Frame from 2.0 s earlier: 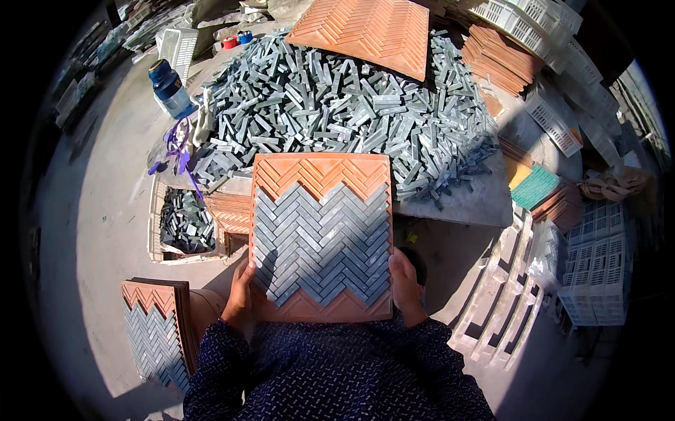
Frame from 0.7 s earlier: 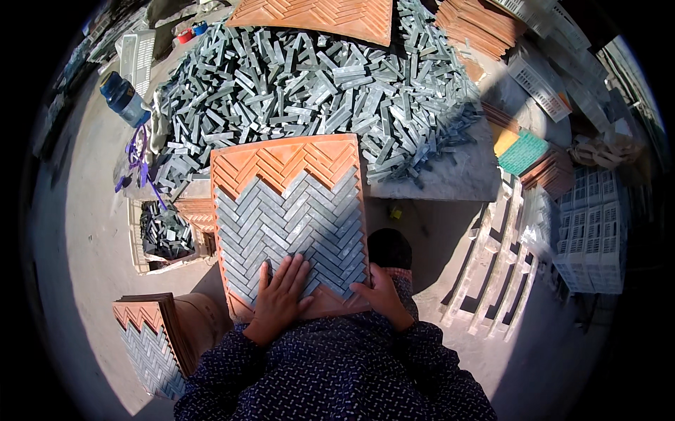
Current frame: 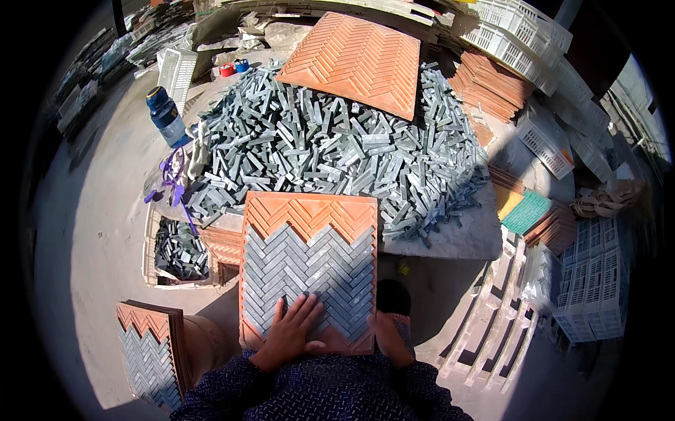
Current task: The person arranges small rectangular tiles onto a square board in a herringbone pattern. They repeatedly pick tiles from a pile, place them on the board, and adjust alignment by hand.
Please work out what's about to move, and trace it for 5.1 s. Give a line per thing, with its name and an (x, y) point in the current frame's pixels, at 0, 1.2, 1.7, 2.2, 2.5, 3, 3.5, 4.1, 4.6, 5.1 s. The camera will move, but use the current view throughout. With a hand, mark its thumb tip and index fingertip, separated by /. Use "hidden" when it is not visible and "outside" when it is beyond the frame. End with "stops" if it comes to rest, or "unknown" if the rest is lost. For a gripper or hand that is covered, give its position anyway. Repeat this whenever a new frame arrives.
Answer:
small bunch of gray tiles: hidden hidden hidden (411, 198) (341, 289) (303, 331) (302, 334) (233, 334) (264, 352) (278, 355)
small gray rectangular tile: hidden hidden hidden hidden hidden hidden (407, 216) (379, 321) (378, 338) (371, 340)
left hand: (324, 344)/(319, 305) (298, 268)/(274, 230) (295, 267)/(275, 230) (297, 264)/(277, 229) (310, 289)/(293, 256) (306, 332)/(313, 331) (304, 336)/(310, 332) (240, 341)/(238, 333) (270, 362)/(271, 350) (284, 363)/(286, 352)
right hand: (366, 316)/(363, 313) (404, 264)/(407, 258) (403, 209)/(412, 212) (398, 198)/(404, 203) (341, 299)/(348, 293) (406, 225)/(410, 221) (403, 219)/(408, 211) (378, 330)/(375, 322) (380, 347)/(375, 342) (374, 349)/(372, 342)

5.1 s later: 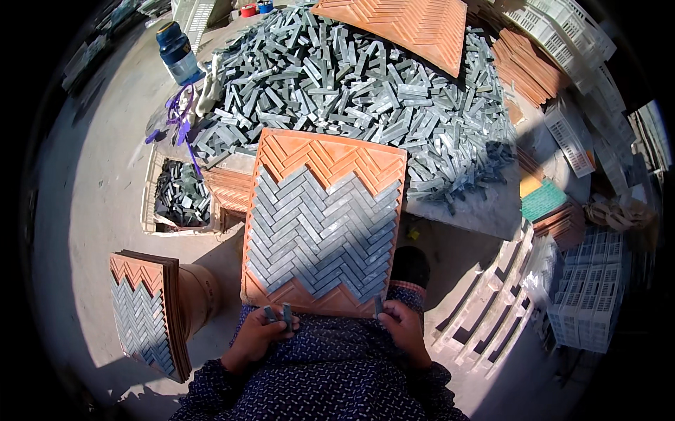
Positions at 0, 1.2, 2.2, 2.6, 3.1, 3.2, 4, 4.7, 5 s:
small bunch of gray tiles: (280, 315) (300, 306) (288, 306) (289, 306) (297, 306) (301, 303) stops
light gray rectangular tile: hidden (442, 203) (370, 307) (371, 302) (367, 303) (366, 304) hidden hidden hidden
left hand: (284, 325)/(287, 312) (313, 317)/(312, 313) (298, 316)/(296, 307) (299, 315)/(297, 307) (307, 318)/(307, 309) (308, 311)/(313, 306) (312, 309)/(314, 301) stops
right hand: (381, 317)/(379, 308) (436, 197)/(442, 199) (386, 310)/(384, 302) (383, 302)/(383, 294) (377, 302)/(381, 294) (372, 303)/(377, 294) (356, 306)/(357, 300) stops

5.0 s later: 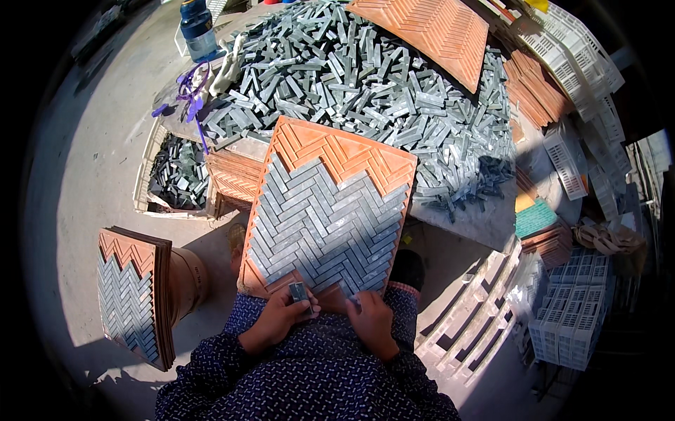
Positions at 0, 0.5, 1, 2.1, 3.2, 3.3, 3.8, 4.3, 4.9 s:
small bunch of gray tiles: (298, 292) (306, 292) (297, 295) (273, 286) hidden hidden hidden hidden hidden
small gray rectangular tile: hidden (314, 292) (319, 299) (315, 299) (303, 282) (303, 281) (302, 279) hidden hidden
left hand: (308, 303)/(311, 295) (308, 300)/(321, 291) (303, 301)/(317, 289) (273, 286)/(293, 277) (259, 288)/(267, 282) (263, 292)/(271, 285) (299, 303)/(302, 293) (289, 296)/(303, 286) (283, 300)/(296, 286)
right hand: (349, 302)/(358, 299) (323, 313)/(334, 301) (323, 312)/(328, 304) (322, 303)/(323, 294) (313, 293)/(314, 289) (313, 293)/(314, 290) (315, 291)/(317, 287) (382, 286)/(386, 284) (342, 299)/(342, 293)

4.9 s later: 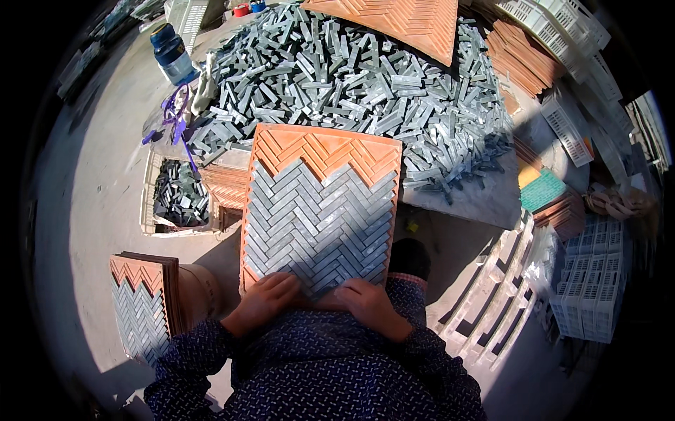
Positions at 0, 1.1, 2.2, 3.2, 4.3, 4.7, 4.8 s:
small gray rectangular tile: hidden (283, 282) (287, 281) (319, 305) (325, 289) hidden hidden
left hand: (287, 302)/(298, 286) (271, 294)/(273, 289) (279, 297)/(282, 292) (307, 309)/(311, 299) (288, 298)/(290, 287) (305, 307)/(312, 293) (311, 309)/(319, 292)
right hand: (345, 296)/(345, 290) (342, 290)/(342, 280) (337, 293)/(335, 286) (330, 305)/(324, 300) (339, 292)/(336, 287) (350, 270)/(352, 263) (370, 252)/(374, 246)

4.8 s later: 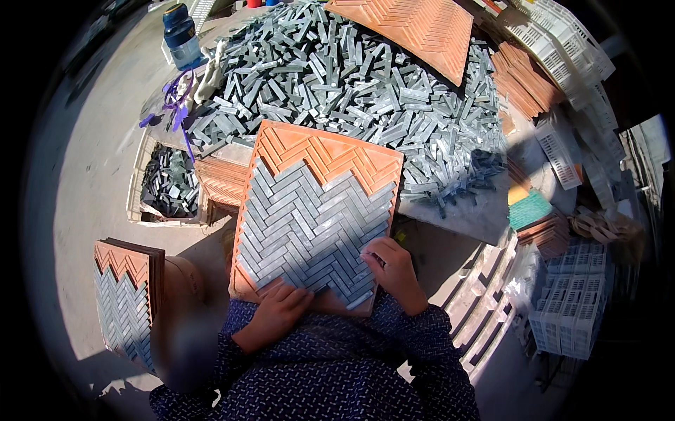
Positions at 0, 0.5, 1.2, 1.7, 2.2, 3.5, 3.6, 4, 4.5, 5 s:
small gray rectangular tile: hidden hidden hidden (427, 212) (280, 291) (270, 287) (268, 288) (269, 288) hidden hidden
light gray rectangular tile: hidden hidden hidden hidden (241, 291) (226, 284) (225, 284) (234, 283) (250, 281) (257, 282)
left hand: (300, 312)/(309, 296) (300, 314)/(311, 294) (254, 303)/(257, 293) (246, 290)/(250, 281) (244, 291)/(257, 291) (225, 280)/(236, 280) (224, 280)/(235, 281) (235, 282)/(245, 280) (248, 286)/(254, 281) (255, 281)/(250, 284)
right hand: (363, 259)/(367, 253) (416, 224)/(419, 221) (433, 207)/(435, 196) (410, 217)/(415, 207) (284, 302)/(278, 297) (285, 293)/(279, 287) (285, 294)/(279, 288) (279, 294)/(273, 284) (262, 293)/(261, 282) (294, 281)/(293, 276)

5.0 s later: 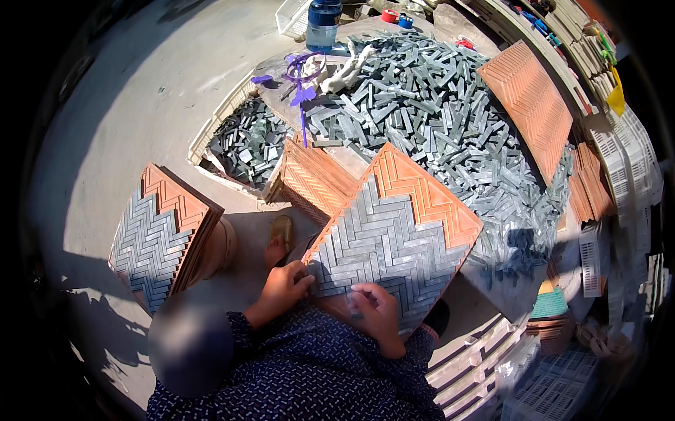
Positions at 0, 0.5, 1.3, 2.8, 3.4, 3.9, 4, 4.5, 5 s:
slim gray rectangular tile: (353, 305) (354, 306) (353, 304) (465, 229) (396, 190) (384, 196) (386, 195) hidden hidden
left hand: (312, 278)/(305, 279) (306, 270)/(299, 280) (303, 284)/(295, 284) (385, 259)/(391, 222) (388, 258)/(393, 221) (388, 259)/(389, 227) (388, 258)/(390, 225) (373, 215)/(374, 187) (383, 156)/(388, 148)
right hand: (353, 294)/(352, 289) (359, 301)/(356, 295) (357, 299)/(358, 292) (466, 237)/(456, 229) (398, 201)/(403, 195) (382, 193)/(389, 190) (384, 193)/(389, 190) (411, 242)/(413, 235) (407, 283)/(412, 275)

